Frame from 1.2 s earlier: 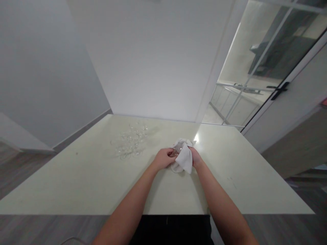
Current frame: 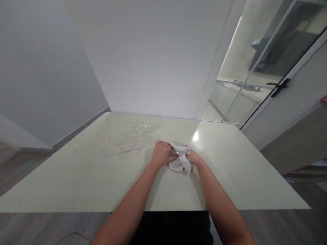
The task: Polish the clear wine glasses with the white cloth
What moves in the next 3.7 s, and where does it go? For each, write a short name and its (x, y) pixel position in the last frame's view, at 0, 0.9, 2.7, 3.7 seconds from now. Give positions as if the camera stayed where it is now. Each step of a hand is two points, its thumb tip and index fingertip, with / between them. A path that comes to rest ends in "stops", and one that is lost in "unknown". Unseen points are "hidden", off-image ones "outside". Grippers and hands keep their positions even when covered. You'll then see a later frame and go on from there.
white cloth: (181, 159) (179, 159) (178, 161) (177, 165)
clear wine glass: (173, 151) (171, 153) (171, 143) (170, 147)
left hand: (176, 156)/(172, 151) (175, 158)/(172, 153) (167, 138)/(173, 137) (173, 143)/(172, 139)
right hand: (178, 156)/(177, 155) (179, 155)/(175, 153) (171, 153)/(169, 146) (171, 156)/(170, 155)

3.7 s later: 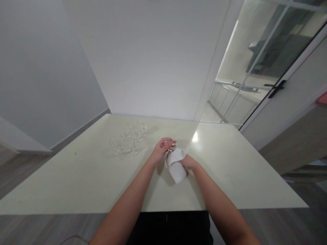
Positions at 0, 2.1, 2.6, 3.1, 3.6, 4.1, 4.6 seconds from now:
white cloth: (177, 165) (178, 168) (173, 148) (177, 158) (177, 160) (177, 160) (177, 151)
clear wine glass: (170, 148) (200, 133) (201, 134) (205, 137) stops
clear wine glass: hidden hidden hidden hidden hidden (139, 144) (149, 139)
left hand: (173, 144)/(172, 140) (207, 133)/(200, 126) (203, 144)/(200, 135) (201, 145)/(202, 135) (153, 138)/(149, 132) (157, 139)/(151, 132) (157, 138)/(148, 133)
right hand: (171, 157)/(170, 156) (168, 153)/(170, 153) (166, 151)/(170, 152) (177, 144)/(177, 146) (173, 148)/(174, 153) (174, 147)/(174, 152) (187, 138)/(178, 139)

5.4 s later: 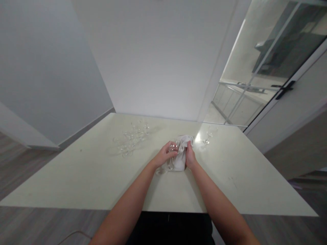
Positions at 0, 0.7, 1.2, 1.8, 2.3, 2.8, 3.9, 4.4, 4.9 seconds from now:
white cloth: (180, 154) (179, 152) (184, 152) (184, 150) (185, 151) (185, 151) (185, 154) (186, 154) (187, 148)
clear wine glass: (173, 152) (170, 151) (174, 150) (177, 148) (179, 148) (178, 150) stops
left hand: (178, 153)/(176, 148) (173, 145)/(173, 144) (176, 149)/(177, 145) (177, 155)/(178, 143) (181, 153)/(178, 155) (181, 153)/(179, 152) (178, 149)/(176, 151) (179, 151)/(176, 150) (178, 148)/(172, 151)
right hand: (188, 140)/(179, 141) (178, 147)/(173, 147) (184, 143)/(177, 143) (178, 148)/(182, 144) (180, 147)/(183, 145) (184, 143)/(186, 143) (186, 142)/(186, 144) (185, 143)/(185, 143) (180, 150)/(185, 143)

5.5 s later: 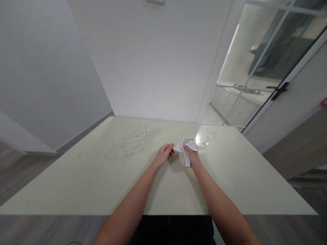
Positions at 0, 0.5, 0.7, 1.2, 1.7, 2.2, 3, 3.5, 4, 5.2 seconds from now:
white cloth: (185, 152) (179, 155) (179, 156) (175, 160) (176, 159) (176, 160) (181, 147) (177, 158) (179, 164) (181, 152)
clear wine glass: (186, 144) (173, 149) (173, 149) (172, 148) (172, 147) (173, 149) (162, 141) (173, 145) (176, 147) (173, 150)
left hand: (174, 144)/(173, 151) (178, 149)/(173, 145) (177, 149)/(172, 144) (177, 149)/(171, 142) (177, 149)/(173, 144) (179, 150)/(176, 144) (164, 139)/(161, 136) (178, 151)/(171, 136) (181, 155)/(175, 138) (171, 154)/(179, 142)
right hand: (183, 146)/(185, 144) (170, 159)/(172, 148) (170, 159)/(171, 147) (170, 159)/(168, 152) (171, 157)/(169, 150) (170, 157)/(170, 151) (182, 146)/(183, 142) (178, 148)/(176, 147) (178, 152)/(175, 150) (178, 149)/(176, 145)

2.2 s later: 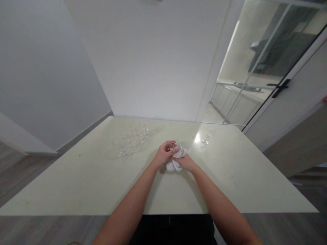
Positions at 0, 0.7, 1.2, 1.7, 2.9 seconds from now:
white cloth: (176, 159) (181, 146) (177, 158) (179, 163) (181, 152)
clear wine glass: (173, 148) (162, 141) (173, 144) (176, 146) (174, 150)
left hand: (179, 150)/(176, 143) (164, 138)/(161, 135) (178, 150)/(171, 135) (181, 154)/(175, 137) (171, 154)/(179, 141)
right hand: (171, 157)/(170, 151) (182, 145)/(183, 141) (178, 147)/(176, 146) (178, 151)/(175, 150) (178, 148)/(176, 144)

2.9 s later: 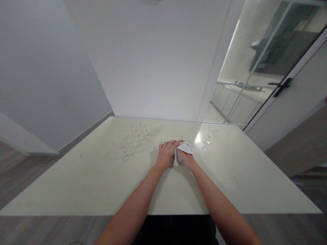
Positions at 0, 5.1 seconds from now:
clear wine glass: (174, 150) (209, 144)
left hand: (172, 154)/(179, 141) (171, 148)/(164, 138)
right hand: (179, 148)/(176, 144) (189, 140)/(179, 139)

